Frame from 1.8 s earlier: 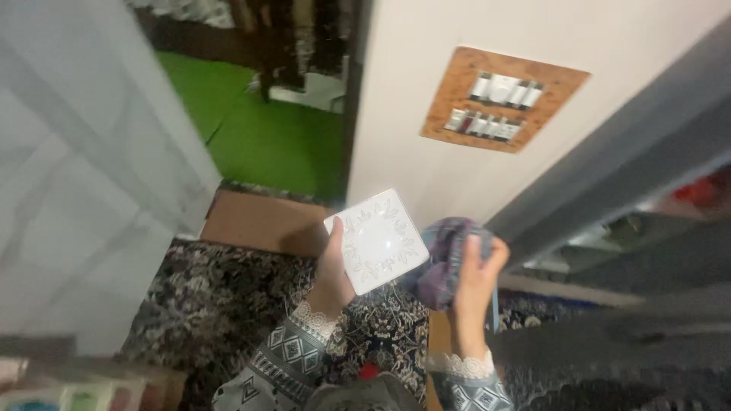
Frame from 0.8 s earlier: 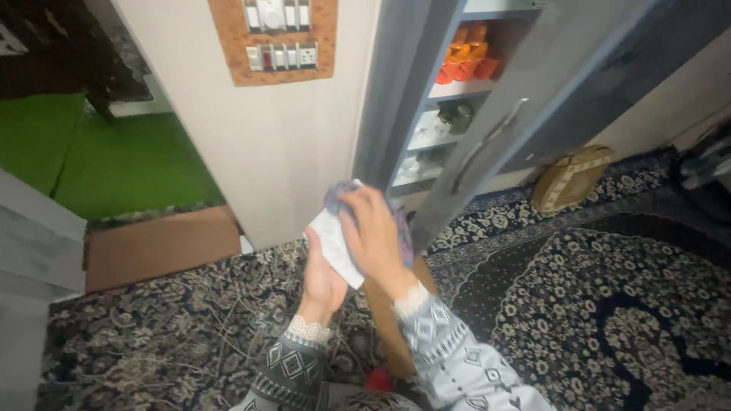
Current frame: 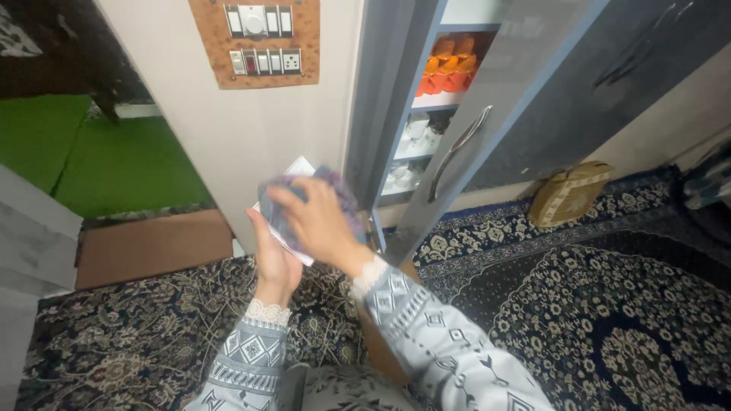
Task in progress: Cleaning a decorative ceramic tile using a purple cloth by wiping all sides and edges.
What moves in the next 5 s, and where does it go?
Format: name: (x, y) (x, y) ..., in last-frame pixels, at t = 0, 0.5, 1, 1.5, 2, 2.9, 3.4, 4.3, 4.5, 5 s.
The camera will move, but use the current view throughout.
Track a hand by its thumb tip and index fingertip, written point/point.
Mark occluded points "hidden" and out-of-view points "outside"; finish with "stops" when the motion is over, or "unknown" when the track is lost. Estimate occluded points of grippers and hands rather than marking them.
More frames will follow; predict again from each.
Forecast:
white square decorative ceramic dish: (299, 212) (324, 219) (320, 241) (301, 236) (308, 227) (314, 258) (311, 261) (273, 257) (263, 232) (265, 239)
purple patterned cloth: (311, 209) (317, 231) (337, 232) (339, 233) (350, 246) (326, 244) (334, 236) (286, 238) (273, 256) (259, 253)
left hand: (248, 213)/(282, 193) (264, 218)/(303, 204) (284, 236)/(303, 220) (256, 251)/(275, 230) (267, 242)/(274, 223) (276, 271)/(307, 240) (255, 265)/(299, 231) (212, 267)/(252, 227) (208, 261)/(243, 229) (204, 253)/(234, 223)
right hand: (286, 214)/(273, 190) (289, 221)/(287, 201) (319, 216)/(318, 201) (329, 226)/(328, 212) (350, 254)/(365, 237) (298, 249)/(293, 219) (310, 222)/(310, 195) (259, 233)/(248, 201) (248, 281)/(226, 250) (227, 259)/(208, 231)

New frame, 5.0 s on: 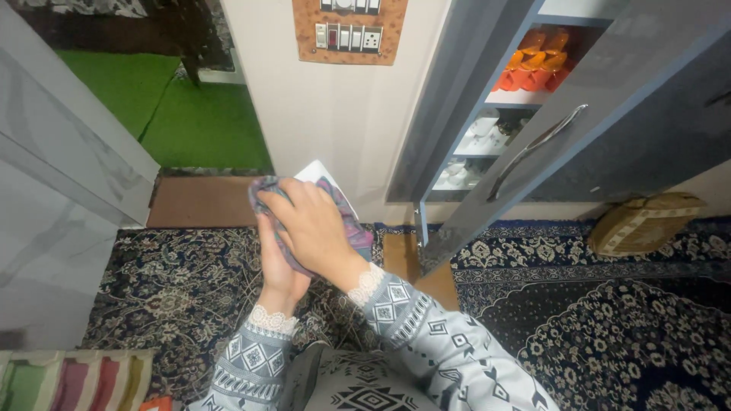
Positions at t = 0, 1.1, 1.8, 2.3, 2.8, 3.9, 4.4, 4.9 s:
white square decorative ceramic dish: (313, 212) (309, 201) (326, 216) (337, 219) (323, 229) (310, 247) (307, 240) (314, 252)
purple patterned cloth: (306, 224) (342, 237) (355, 253) (339, 233) (308, 258) (335, 228) (342, 226) (344, 239)
left hand: (256, 215)/(287, 192) (262, 225)/(282, 197) (287, 219)/(329, 192) (294, 222)/(342, 182) (280, 230)/(330, 189) (257, 236)/(299, 199) (257, 226)/(305, 189) (265, 236)/(315, 198)
right hand: (276, 224)/(263, 194) (340, 241)/(367, 213) (340, 277)/(328, 264) (315, 275)/(328, 224) (291, 286)/(292, 245) (313, 225)/(321, 179) (327, 234)/(334, 191) (330, 238)/(341, 193)

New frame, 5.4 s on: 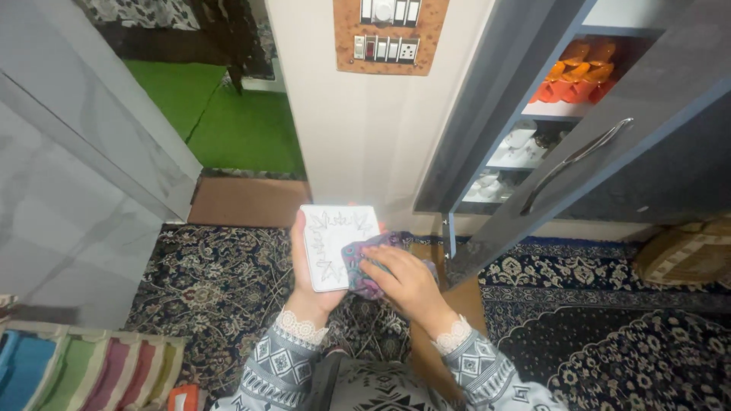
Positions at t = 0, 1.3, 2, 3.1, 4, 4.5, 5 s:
white square decorative ceramic dish: (342, 247) (368, 241) (376, 224) (398, 230) (369, 220) (350, 205) (374, 188)
purple patterned cloth: (379, 263) (380, 261) (372, 237) (404, 234) (378, 236) (384, 218) (382, 235)
left hand: (297, 213)/(351, 204) (330, 240)/(358, 231) (330, 224)/(360, 231) (341, 222)/(375, 216) (307, 212)/(348, 199) (283, 224)/(326, 189) (314, 220)/(295, 196)
right hand: (377, 282)/(364, 261) (375, 266)/(365, 240) (353, 277)/(346, 241) (377, 252)/(378, 215) (350, 266)/(344, 229) (384, 217)/(407, 186) (374, 236)/(421, 205)

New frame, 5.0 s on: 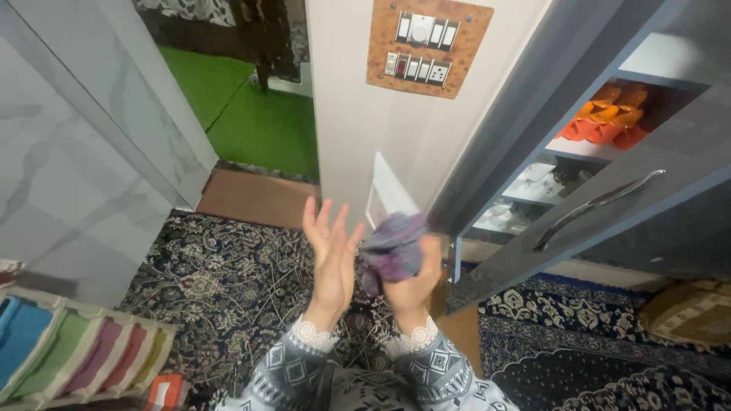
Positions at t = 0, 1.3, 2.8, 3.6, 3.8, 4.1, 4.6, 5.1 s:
white square decorative ceramic dish: (391, 201) (336, 227) (313, 224) (319, 234) (311, 230) (304, 230) (306, 236) (334, 238)
purple patterned cloth: (393, 249) (349, 219) (354, 291) (339, 262) (333, 261) (330, 261) (359, 261) (337, 265)
left hand: (329, 225)/(313, 199) (273, 226)/(324, 201) (266, 220)/(302, 203) (298, 244)/(320, 231) (291, 244)/(308, 223) (285, 247)/(303, 224) (301, 248)/(311, 229) (311, 249)/(331, 237)
right hand: (384, 248)/(434, 224) (334, 248)/(329, 212) (339, 262)/(348, 255) (338, 288)/(385, 216) (349, 310)/(379, 232) (363, 288)/(368, 244) (365, 267)/(365, 247) (337, 268)/(337, 248)

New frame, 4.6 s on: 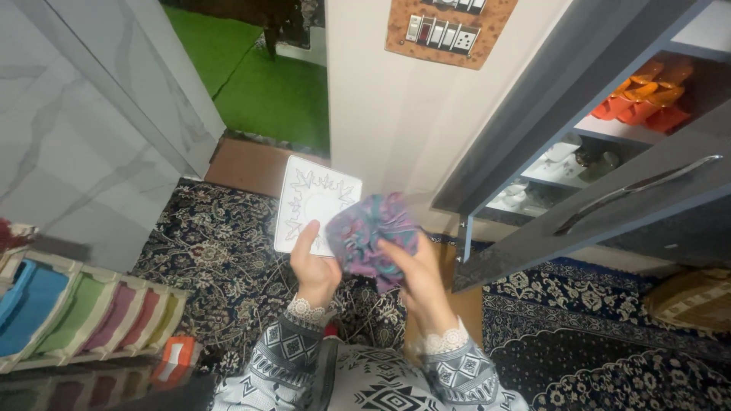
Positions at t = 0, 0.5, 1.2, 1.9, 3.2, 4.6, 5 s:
white square decorative ceramic dish: (318, 210) (346, 213) (358, 220) (358, 214) (358, 231) (342, 216) (337, 213)
purple patterned cloth: (373, 237) (350, 241) (370, 210) (355, 249) (372, 194) (392, 204) (409, 229)
left hand: (312, 223)/(322, 203) (323, 224)/(343, 212) (312, 218)/(347, 195) (290, 201)/(345, 195) (305, 205)/(354, 190) (271, 205)/(330, 183) (262, 201)/(321, 179)
right hand: (380, 244)/(380, 223) (352, 244)/(352, 224) (356, 219)/(365, 186) (339, 276)/(341, 244) (367, 216)/(362, 185) (381, 216)/(389, 195) (434, 209)/(416, 199)

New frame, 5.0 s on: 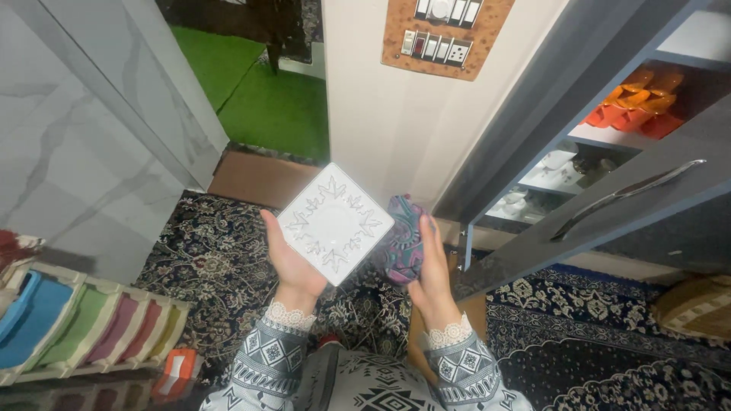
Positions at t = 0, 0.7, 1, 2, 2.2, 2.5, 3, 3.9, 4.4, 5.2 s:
white square decorative ceramic dish: (333, 224) (347, 232) (347, 242) (338, 248) (336, 253) (342, 256) (339, 253) (333, 228) (315, 226) (339, 225)
purple patterned cloth: (404, 239) (378, 258) (370, 273) (351, 234) (360, 228) (371, 221) (373, 221) (343, 243) (353, 241) (337, 250)
left hand: (260, 212)/(318, 190) (317, 226)/(336, 190) (305, 228)/(340, 192) (313, 250)/(345, 195) (309, 253)/(346, 196) (318, 255)/(353, 203) (299, 242)/(348, 197) (303, 214)/(336, 171) (275, 215)/(317, 166) (304, 215)/(341, 187)
right hand: (429, 218)/(411, 209) (371, 265)/(382, 241) (354, 280)/(360, 267) (352, 258)/(345, 226) (362, 249)/(361, 216) (368, 243)/(365, 209) (372, 237)/(372, 207) (344, 265)/(341, 234) (355, 266)/(351, 234) (334, 258)/(330, 235)

